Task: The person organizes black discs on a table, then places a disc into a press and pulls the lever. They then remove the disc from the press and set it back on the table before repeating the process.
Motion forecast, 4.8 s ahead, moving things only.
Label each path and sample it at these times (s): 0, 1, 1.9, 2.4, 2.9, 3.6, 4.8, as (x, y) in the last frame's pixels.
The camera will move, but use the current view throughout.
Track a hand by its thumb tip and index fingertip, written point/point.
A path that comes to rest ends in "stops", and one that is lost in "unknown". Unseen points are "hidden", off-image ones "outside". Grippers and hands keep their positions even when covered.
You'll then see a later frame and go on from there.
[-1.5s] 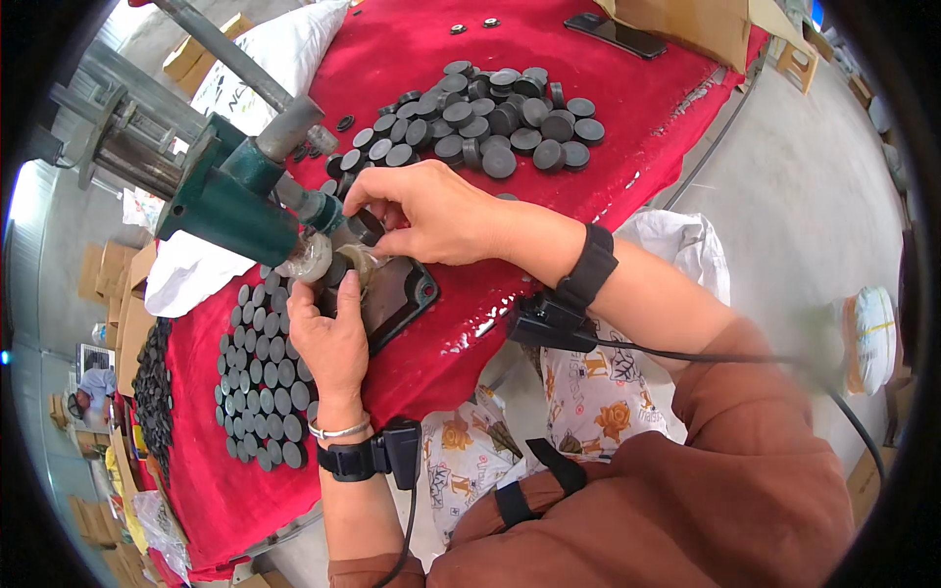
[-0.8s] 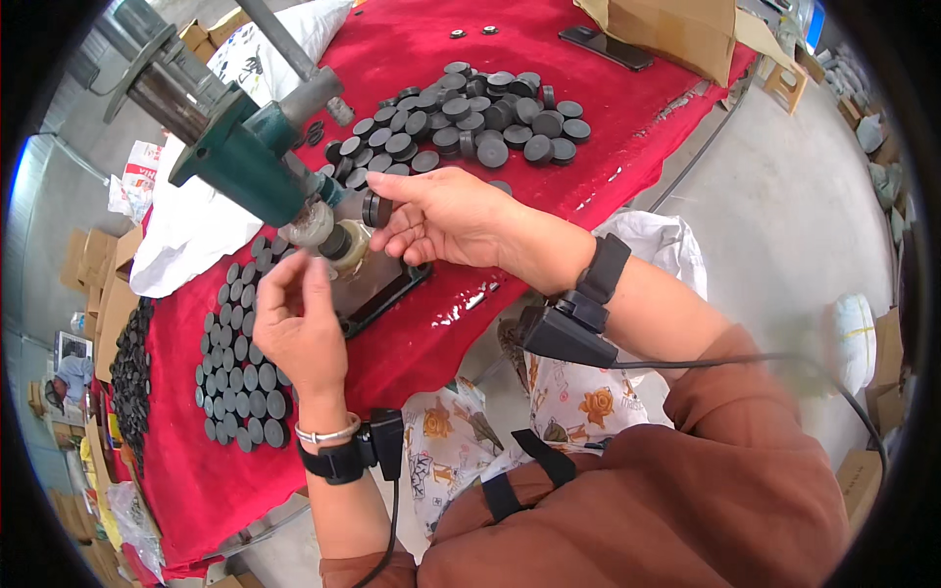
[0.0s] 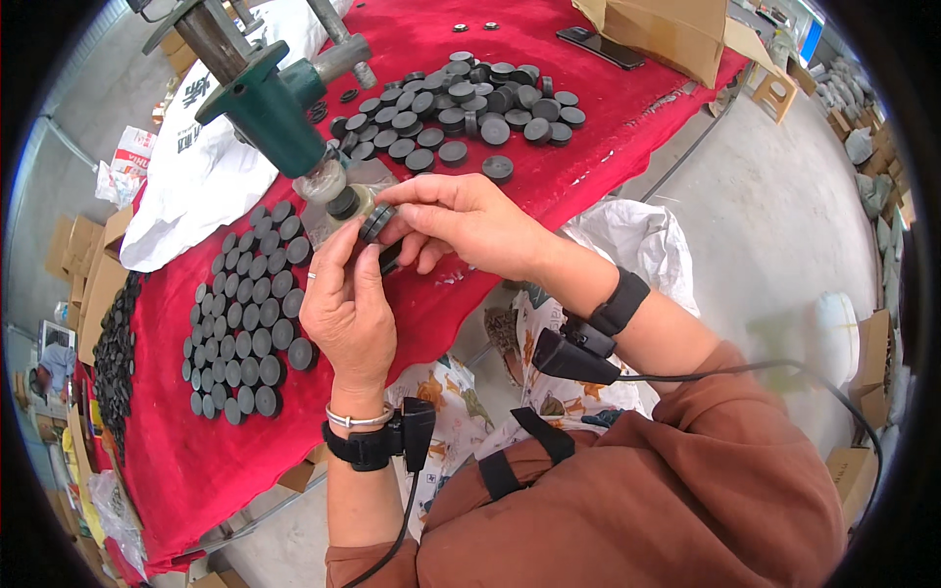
black disc: (376, 223) (382, 257) (405, 292) (401, 271) (369, 273) (366, 273) (328, 218)
left hand: (366, 250)/(358, 218) (357, 273)/(369, 250) (378, 284)/(395, 275) (394, 290)/(385, 261) (353, 289)/(355, 263) (345, 294)/(343, 264) (317, 212)/(319, 206)
right hand: (401, 207)/(375, 205) (388, 252)/(388, 238) (396, 267)/(400, 280) (402, 236)/(411, 260) (419, 338)/(401, 277) (454, 273)/(457, 211) (437, 158)/(446, 137)

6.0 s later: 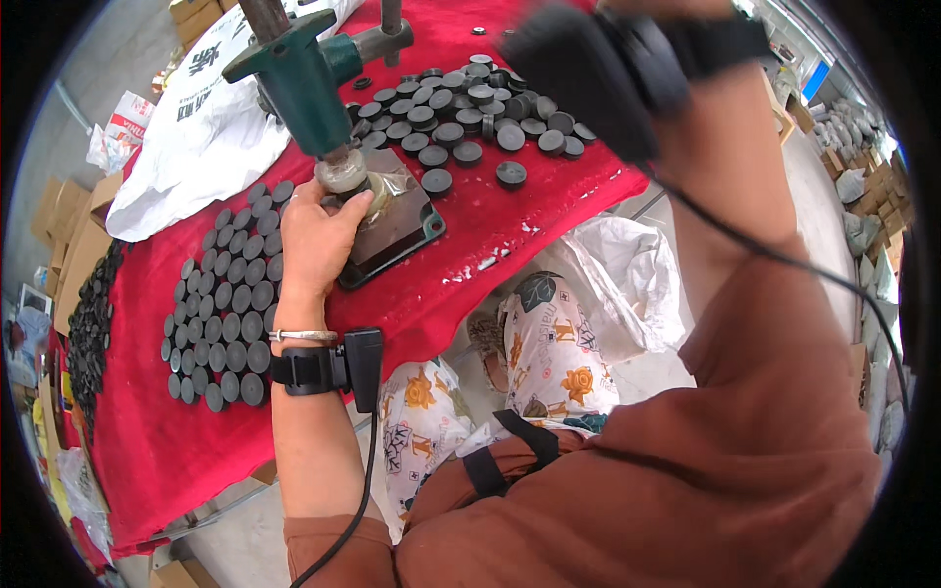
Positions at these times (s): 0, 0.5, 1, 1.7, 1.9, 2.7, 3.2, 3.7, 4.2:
metal press lever with red knob: hidden (481, 105) (477, 89) (475, 91) (482, 84) (425, 35) (400, 17) (403, 22) (408, 31)
black disc: hidden hidden hidden hidden hidden hidden (292, 237) (333, 200) (340, 200)
left hand: (365, 195)/(350, 182) (366, 204)/(349, 182) (365, 200)/(347, 181) (362, 209)/(345, 191) (357, 205)/(339, 189) (417, 187)/(382, 173) (298, 247)/(281, 227) (340, 209)/(311, 173) (356, 193)/(328, 164)

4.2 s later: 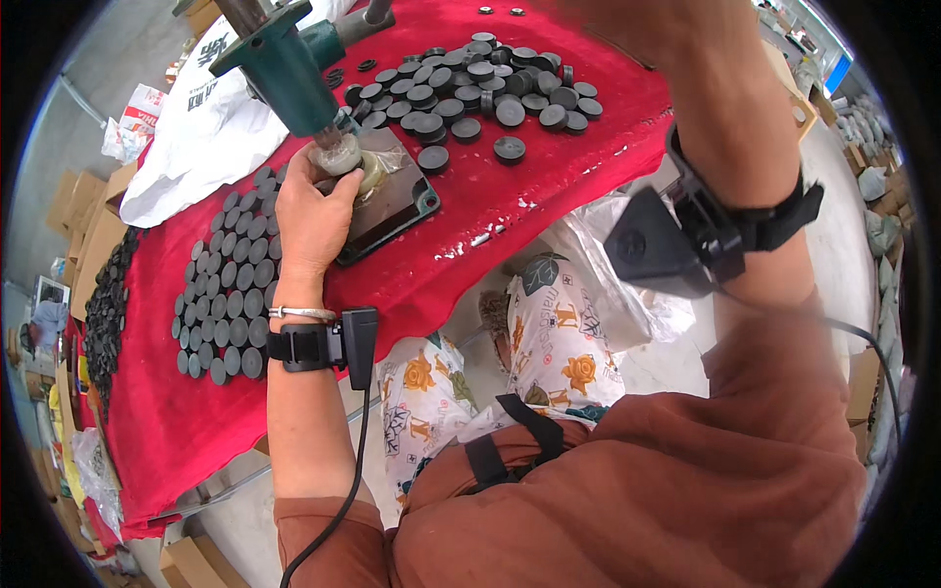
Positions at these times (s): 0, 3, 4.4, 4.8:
metal press lever with red knob: (378, 9) (356, 28) hidden hidden
left hand: (356, 172)/(329, 145) (350, 174)/(308, 146) (297, 238)/(277, 228) (297, 240)/(279, 218)

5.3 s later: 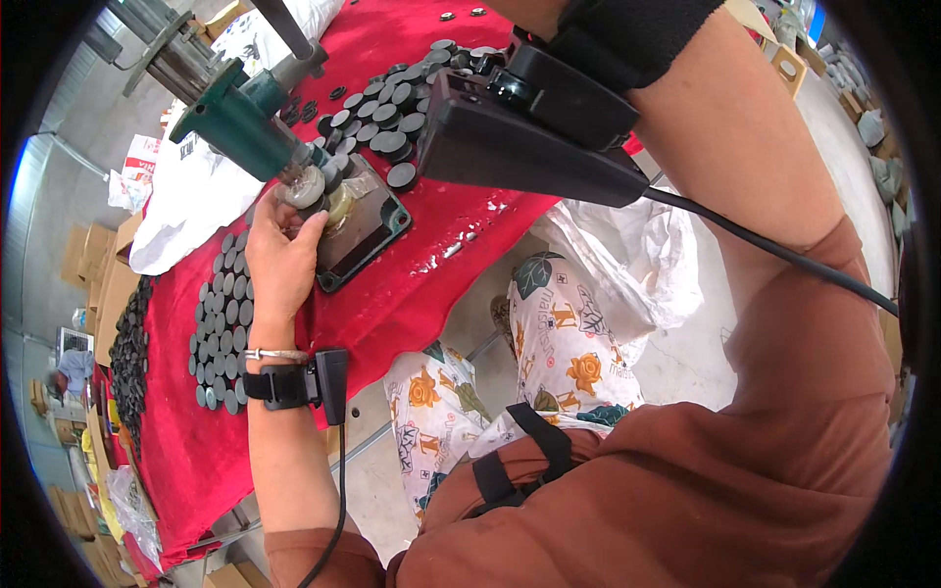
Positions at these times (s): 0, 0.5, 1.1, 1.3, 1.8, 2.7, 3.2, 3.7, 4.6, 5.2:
metal press lever with red knob: hidden (290, 41) (370, 96) (293, 44) (300, 25) (302, 24) (302, 24) (302, 24) (302, 24) (309, 33)
black disc: (313, 207) (317, 201) (326, 208) (325, 202) (325, 202) (371, 177) (397, 151) hidden hidden hidden
left hand: (318, 217)/(288, 187) (324, 201)/(284, 179) (338, 209)/(283, 186) (349, 202)/(297, 177) (352, 224)/(297, 196) (325, 219)/(313, 210) (323, 221)/(311, 212) (309, 229)/(304, 211) (293, 254)/(273, 242) (336, 209)/(303, 177)

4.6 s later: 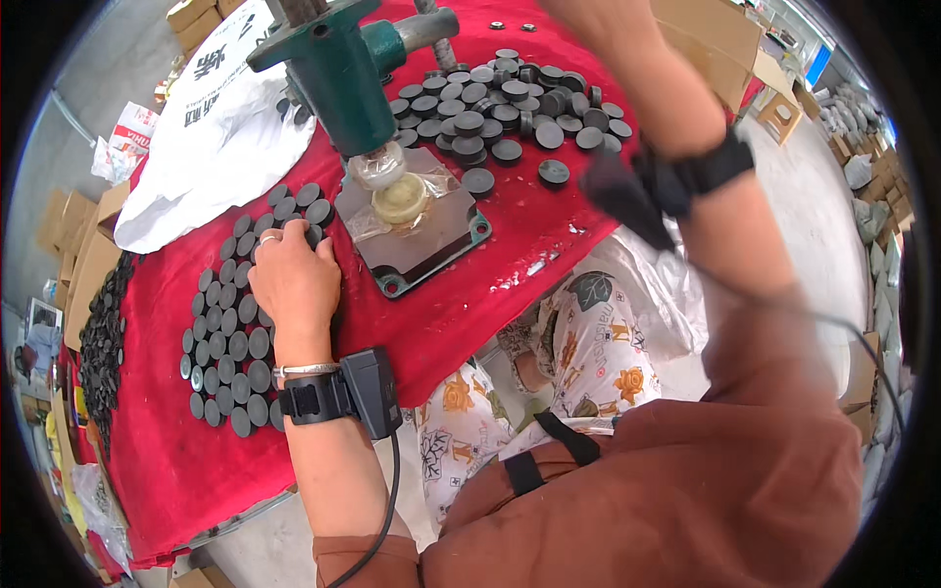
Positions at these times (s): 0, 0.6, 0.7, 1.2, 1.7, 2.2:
metal press lever with red knob: (425, 6) (443, 9) (447, 9) (471, 14) (529, 88) (539, 26)
left hand: (322, 244)/(299, 227) (399, 199)/(360, 157) (401, 198)/(360, 156) (406, 207)/(330, 156) (406, 216)/(336, 157) (403, 210)/(346, 157)

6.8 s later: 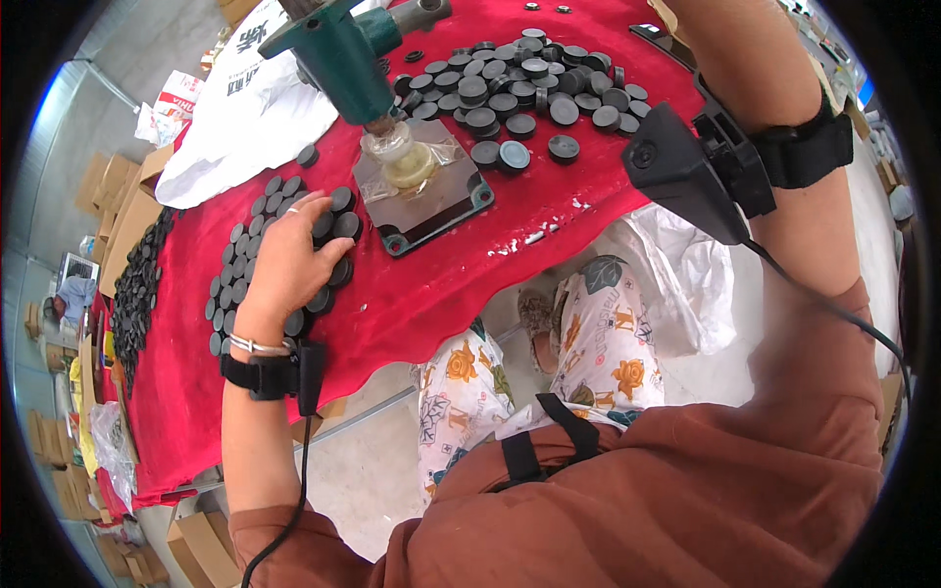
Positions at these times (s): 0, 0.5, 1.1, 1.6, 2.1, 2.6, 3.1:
metal press lever with red knob: hidden hidden outside outside outside (499, 58) (494, 56)
black disc: (346, 226) (347, 230) (365, 191) (393, 162) (400, 161) (407, 165) (409, 157)
left hand: (346, 240)/(332, 201) (348, 239)/(340, 207) (370, 203)/(352, 159) (400, 169)/(363, 131) (405, 164)/(366, 127) (412, 173)/(373, 130) (357, 188)/(340, 156)

